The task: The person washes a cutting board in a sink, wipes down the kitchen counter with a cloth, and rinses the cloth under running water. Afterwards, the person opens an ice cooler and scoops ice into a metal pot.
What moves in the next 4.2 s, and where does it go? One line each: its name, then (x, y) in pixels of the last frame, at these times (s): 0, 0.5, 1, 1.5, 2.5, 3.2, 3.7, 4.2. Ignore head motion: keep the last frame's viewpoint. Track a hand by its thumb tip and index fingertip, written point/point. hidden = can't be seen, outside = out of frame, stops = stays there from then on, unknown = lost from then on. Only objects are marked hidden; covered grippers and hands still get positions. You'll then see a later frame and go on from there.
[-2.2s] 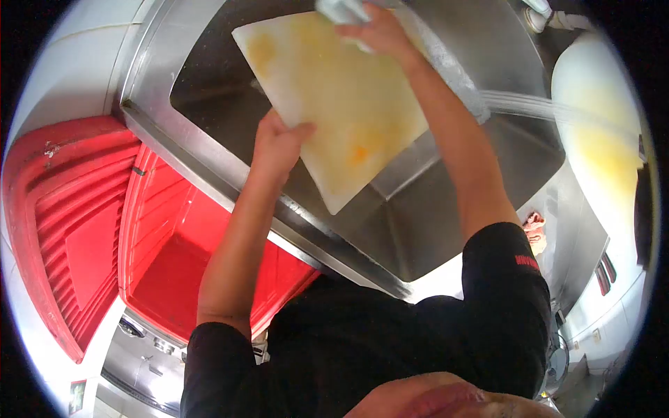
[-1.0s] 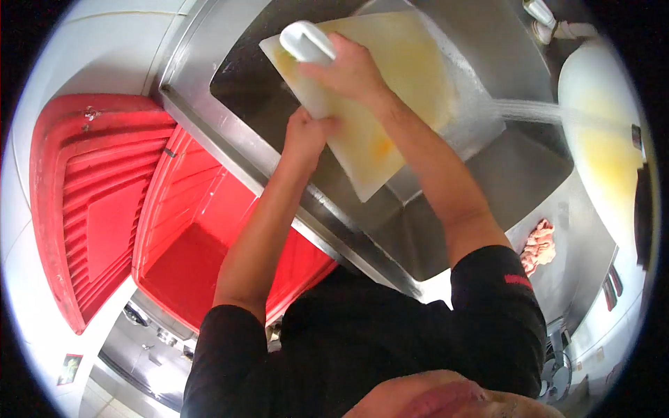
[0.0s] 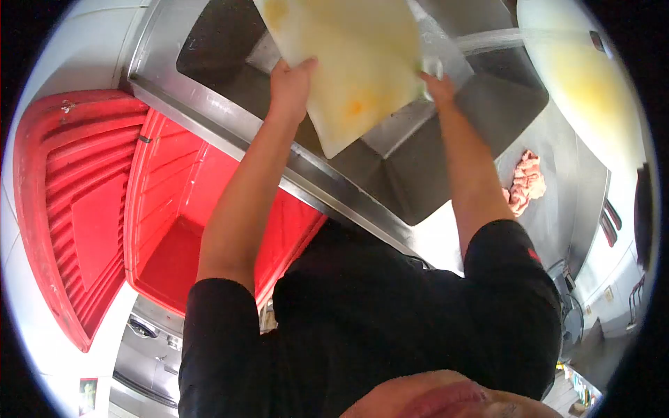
stained white rectangular cutting board: (350, 52) (336, 60) (331, 44) (322, 53) (322, 41) (349, 45) (368, 83) (382, 69)
white scrub brush with green bristles: (432, 75) (391, 82) (333, 74) (332, 39) (304, 53) hidden hidden hidden
left hand: (313, 56)/(313, 51) (297, 56)/(299, 55) (279, 52)/(291, 50) (259, 51)/(285, 39) (257, 55)/(278, 40) (318, 74)/(313, 68) (336, 101)/(333, 91) (347, 69)/(340, 57)
right hand: (416, 71)/(430, 74) (365, 98)/(385, 91) (335, 80)/(358, 65) (336, 48)/(354, 39) (310, 58)/(329, 37) unknown

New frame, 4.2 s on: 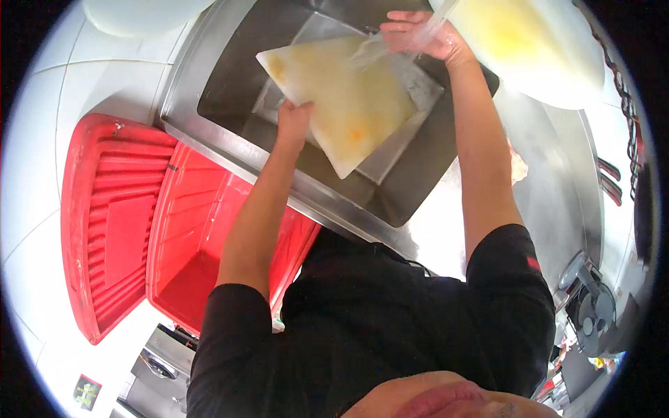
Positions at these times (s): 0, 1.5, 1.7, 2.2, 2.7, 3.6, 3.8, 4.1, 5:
stained white rectangular cutting board: (341, 96) (335, 99) (347, 93) (427, 126) (431, 131) (434, 134) (423, 135) (419, 135) (406, 136)
left hand: (314, 100)/(311, 94) (257, 99)/(258, 102) (260, 94)/(260, 96) (350, 80)/(342, 81) (382, 62)/(369, 62) (390, 36)/(385, 38) (369, 25)/(375, 37) (360, 34)/(360, 35) (341, 44)/(339, 49)
right hand: (411, 12)/(389, 18) (416, 87)/(415, 95) (440, 99)/(443, 107) (466, 213)/(471, 209) (465, 220)/(469, 212) (401, 74)/(419, 55) (362, 50)/(372, 34) (405, 111)/(410, 89) (466, 196)/(484, 190)

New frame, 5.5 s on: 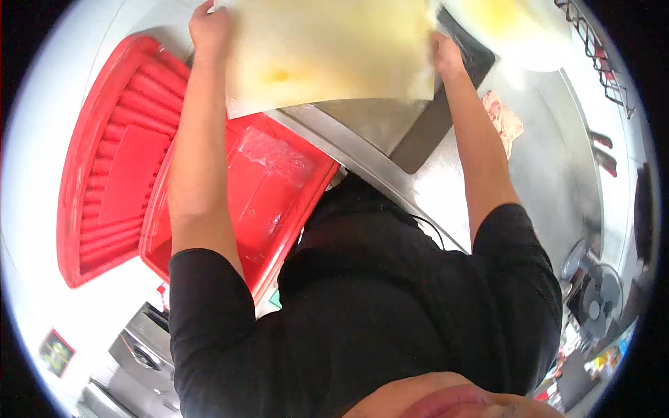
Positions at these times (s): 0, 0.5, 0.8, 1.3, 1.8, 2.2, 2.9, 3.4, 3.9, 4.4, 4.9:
stained white rectangular cutting board: (332, 44) (261, 74) (296, 80) (314, 124) (339, 348) (370, 383) outside outside outside outside outside
left hand: (219, 11)/(221, 4) (146, 181)/(140, 170) (186, 214)/(179, 197) (248, 280)/(253, 273) (328, 364)/(331, 357) (383, 375)/(384, 369) (388, 397)/(387, 395) (373, 415)/(372, 413) outside outside outside
right hand: (432, 31)/(425, 29) (373, 23)/(366, 10) (380, 66)/(380, 46) (424, 117)/(422, 107) (360, 323)/(340, 315) (344, 348)/(335, 346) (344, 407)/(338, 405) (321, 409)/(319, 408) outside outside outside

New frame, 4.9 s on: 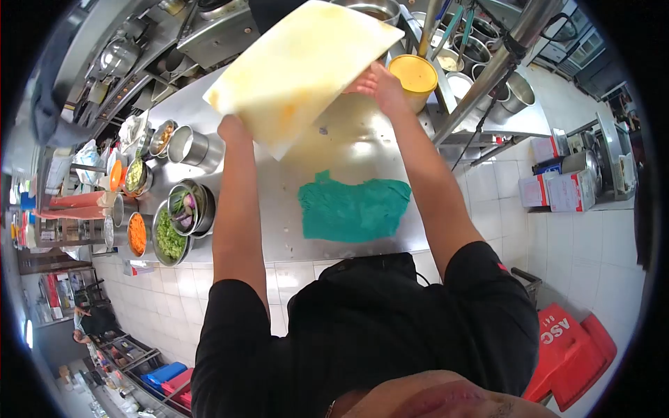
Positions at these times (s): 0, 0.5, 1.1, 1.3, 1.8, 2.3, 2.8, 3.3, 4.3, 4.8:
stained white rectangular cutting board: (298, 71) (308, 79) (301, 85) stops
green cloth: (353, 209) (348, 209) (345, 206) (375, 178) (378, 164) (370, 137) (352, 135) (285, 170) (314, 165) (312, 183)
small steel pot with black-handled utensil: hidden hidden (244, 117) (245, 117) (245, 124) (243, 150) (254, 168) (252, 194) (240, 220) (279, 175)
left hand: (247, 117)/(242, 121) (263, 62)/(268, 62) (233, 125)/(232, 133) (236, 124)/(236, 131) (236, 134)/(235, 136) (234, 163)/(234, 163) (243, 185)/(242, 187) (244, 211)/(244, 214) (234, 236)/(234, 241) (264, 192)/(264, 196)
right hand: (374, 69)/(368, 69) (368, 212)/(363, 199) (379, 194)/(378, 192) (408, 157)/(406, 155) (390, 149)/(390, 138) (384, 140)/(384, 129) (365, 127)/(360, 118) (300, 174)/(288, 168) (330, 166)/(315, 155) (327, 182)/(318, 173)

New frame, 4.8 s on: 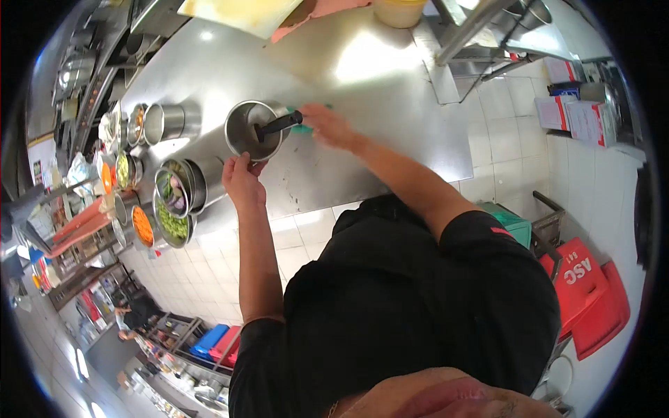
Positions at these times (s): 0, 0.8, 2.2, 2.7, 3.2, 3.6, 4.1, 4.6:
green cloth: (303, 123) (434, 93) (400, 37) (406, 96) (314, 144) (375, 140) (439, 115) (360, 180)
small steel pot with black-handled utensil: (256, 130) outside outside stops
left hand: (245, 154)/(244, 158) (350, 5)/(348, 6) (280, 199)/(283, 196) (243, 232)/(245, 229) (249, 241)/(250, 237) (252, 238)/(254, 235) (256, 238)/(257, 235) (267, 244)/(268, 240)
right hand: (320, 120)/(307, 112) (422, 110)/(435, 92) (395, 53)/(403, 43) (398, 116)/(404, 97) (326, 148)/(314, 130) (387, 157)/(378, 144) (444, 136)/(442, 124) (378, 196)/(368, 186)

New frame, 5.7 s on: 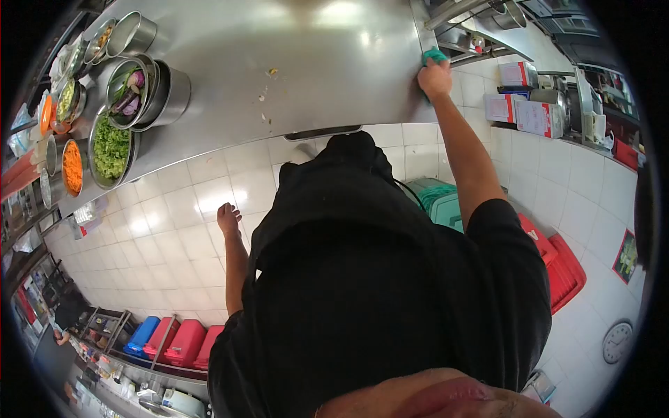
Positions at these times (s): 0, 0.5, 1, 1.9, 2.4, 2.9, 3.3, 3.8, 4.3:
green cloth: (434, 60) (433, 63) (395, 38) (221, 181) (234, 140) (215, 104) outside (227, 121) (459, 111)
left hand: (228, 203)/(230, 201) (233, 206)/(234, 204) (236, 220)/(237, 219) (234, 238)/(242, 232) (263, 248)/(271, 245) (243, 226)/(247, 225) (253, 236)/(257, 235) (243, 211)/(246, 211) (247, 178)/(248, 179)
right hand: (426, 68)/(427, 60) (434, 68)/(435, 64) (388, 51)/(389, 39) (246, 172)/(223, 174) (255, 146)/(238, 142) (232, 112)/(218, 106) outside (244, 136)/(234, 127) (458, 112)/(460, 108)

